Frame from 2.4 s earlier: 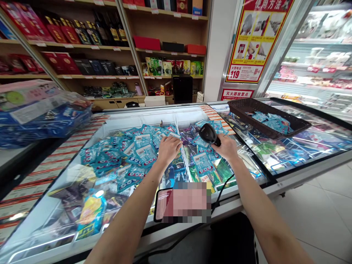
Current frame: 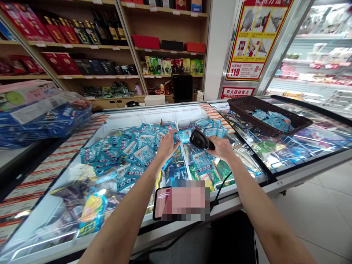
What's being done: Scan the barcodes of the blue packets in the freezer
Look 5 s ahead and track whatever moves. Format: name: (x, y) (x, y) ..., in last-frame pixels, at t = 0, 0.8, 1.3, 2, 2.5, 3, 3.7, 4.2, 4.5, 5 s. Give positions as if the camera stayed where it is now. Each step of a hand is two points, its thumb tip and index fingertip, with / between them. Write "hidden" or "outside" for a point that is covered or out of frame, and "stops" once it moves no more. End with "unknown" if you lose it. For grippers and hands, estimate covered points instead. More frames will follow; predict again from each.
black handheld barcode scanner: (201, 140) (200, 140) (206, 135) (207, 134) (207, 134) (206, 135) (201, 139) (200, 140) (200, 141) (205, 136)
small blue packet: (184, 136) (183, 136) (170, 132) (170, 132) (170, 132) hidden hidden hidden hidden hidden
small blue packet: (202, 161) (202, 161) (202, 161) (202, 161) (196, 151) (181, 138) (182, 136) (181, 136) (181, 136) (176, 136)
left hand: (181, 141)/(178, 132) (181, 141)/(179, 132) (170, 139)/(171, 130) (190, 154)/(187, 149) (194, 156)/(190, 147) (175, 136)/(171, 128) (176, 139)/(176, 132) (175, 139)/(176, 132) (175, 139)/(176, 132) (170, 137)/(171, 128)
right hand: (207, 149)/(207, 141) (207, 149)/(207, 141) (211, 144)/(213, 138) (212, 143)/(214, 137) (212, 143)/(215, 137) (211, 144)/(213, 138) (207, 147)/(208, 141) (206, 149)/(206, 141) (206, 149)/(206, 141) (209, 145)/(212, 139)

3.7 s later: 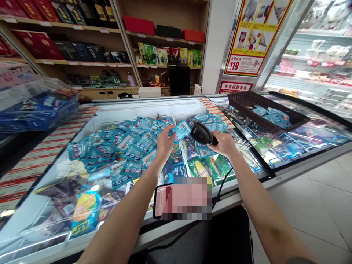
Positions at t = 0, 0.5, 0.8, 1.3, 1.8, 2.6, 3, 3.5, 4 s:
black handheld barcode scanner: (202, 134) (201, 135) (201, 136) (206, 131) (208, 129) (210, 128) (209, 129) stops
small blue packet: (181, 131) (181, 131) (181, 131) (176, 131) (174, 128) (170, 125) stops
small blue packet: hidden hidden hidden hidden hidden (200, 139) (190, 136) (192, 138) (192, 138)
left hand: (176, 134)/(175, 127) (174, 134)/(176, 126) (175, 134)/(176, 126) (170, 132)/(171, 122) (172, 136)/(179, 131) (195, 149)/(198, 146) (189, 142)/(182, 133) (184, 141)/(183, 137) (190, 144)/(185, 135)
right hand: (208, 143)/(210, 136) (207, 144)/(207, 137) (207, 144)/(207, 137) (210, 140)/(213, 134) stops

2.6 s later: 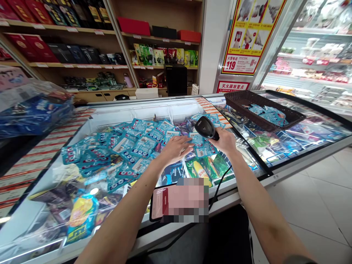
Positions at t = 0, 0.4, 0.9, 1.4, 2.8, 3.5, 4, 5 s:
black handheld barcode scanner: (206, 128) (205, 129) (204, 130) (204, 130) (200, 136) (204, 131) (208, 127) (208, 127)
small blue packet: (196, 139) (187, 137) (188, 139) (188, 139) (180, 132) (177, 131) (173, 127) hidden
small blue packet: (203, 149) (203, 149) (203, 149) (203, 149) (203, 149) (203, 149) (203, 149) (192, 144)
left hand: (192, 150)/(195, 147) (186, 143)/(179, 134) (181, 142)/(180, 138) (186, 145)/(182, 136) (176, 137)/(173, 129) (172, 137)/(169, 126) (178, 139)/(180, 128) (189, 151)/(195, 153)
right hand: (210, 138)/(214, 132) (209, 138)/(213, 133) (208, 139)/(212, 133) (209, 140)/(212, 133) (206, 145)/(206, 137) (208, 140)/(211, 134) (211, 137)/(215, 132) (212, 136)/(215, 131)

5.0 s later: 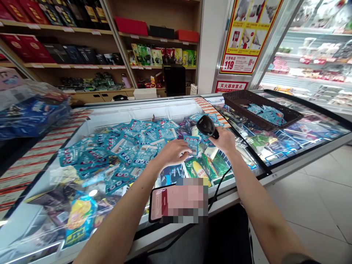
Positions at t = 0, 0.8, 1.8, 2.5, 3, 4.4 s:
black handheld barcode scanner: (206, 127) (205, 128) (199, 135) (198, 136) (202, 131) (206, 127)
small blue packet: (191, 144) (178, 137) (178, 133) (178, 133) (173, 130) (170, 126)
left hand: (188, 152)/(193, 153) (179, 139)/(173, 130) (174, 135)/(172, 133) (175, 135)/(171, 133) (171, 132)/(164, 123) (171, 138)/(172, 137)
right hand: (210, 136)/(214, 131) (209, 138)/(213, 132) (205, 144)/(205, 137) (204, 145)/(204, 138) (208, 140)/(210, 133) (210, 137)/(213, 131)

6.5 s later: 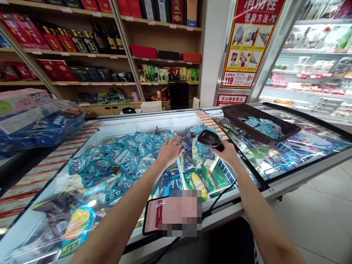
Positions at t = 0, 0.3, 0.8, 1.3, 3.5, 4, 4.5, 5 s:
black handheld barcode scanner: (210, 139) (207, 144) (216, 137) (222, 133) (196, 138) (203, 137) (192, 143) (193, 142)
small blue packet: hidden hidden hidden hidden (179, 145) (179, 145) (168, 149) (169, 148)
left hand: (183, 149)/(185, 143) (176, 147)/(177, 142) (184, 148)/(185, 140) (192, 155)/(195, 146) (163, 149)/(167, 144) (158, 150)/(159, 149) (158, 148)/(160, 146) (172, 154)/(166, 140)
right hand: (211, 148)/(215, 149) (210, 152)/(214, 149) (216, 145)/(221, 144) (220, 140)/(223, 145) (194, 137)/(195, 142) (200, 135)/(201, 139) (189, 144)/(189, 145) (191, 148)/(193, 149)

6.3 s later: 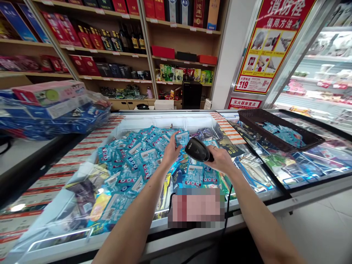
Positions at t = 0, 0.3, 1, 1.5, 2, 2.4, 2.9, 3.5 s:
black handheld barcode scanner: (198, 150) (200, 148) (207, 137) (205, 140) (202, 144) (197, 150) stops
small blue packet: (194, 175) (194, 175) (194, 175) (195, 175) (186, 155) (178, 146) (180, 148) (181, 148)
left hand: (181, 146)/(178, 133) (181, 144)/(176, 130) (165, 141)/(166, 135) (195, 178)/(191, 163) (186, 159)/(184, 145) (177, 146)/(177, 140) (180, 147)/(182, 141) (180, 148)/(182, 141)
right hand: (204, 160)/(205, 152) (206, 158)/(207, 151) (208, 146)/(213, 141) (208, 150)/(212, 144) (205, 153)/(208, 145) (204, 159)/(204, 152) (204, 161)/(204, 153) (204, 162)/(204, 154)

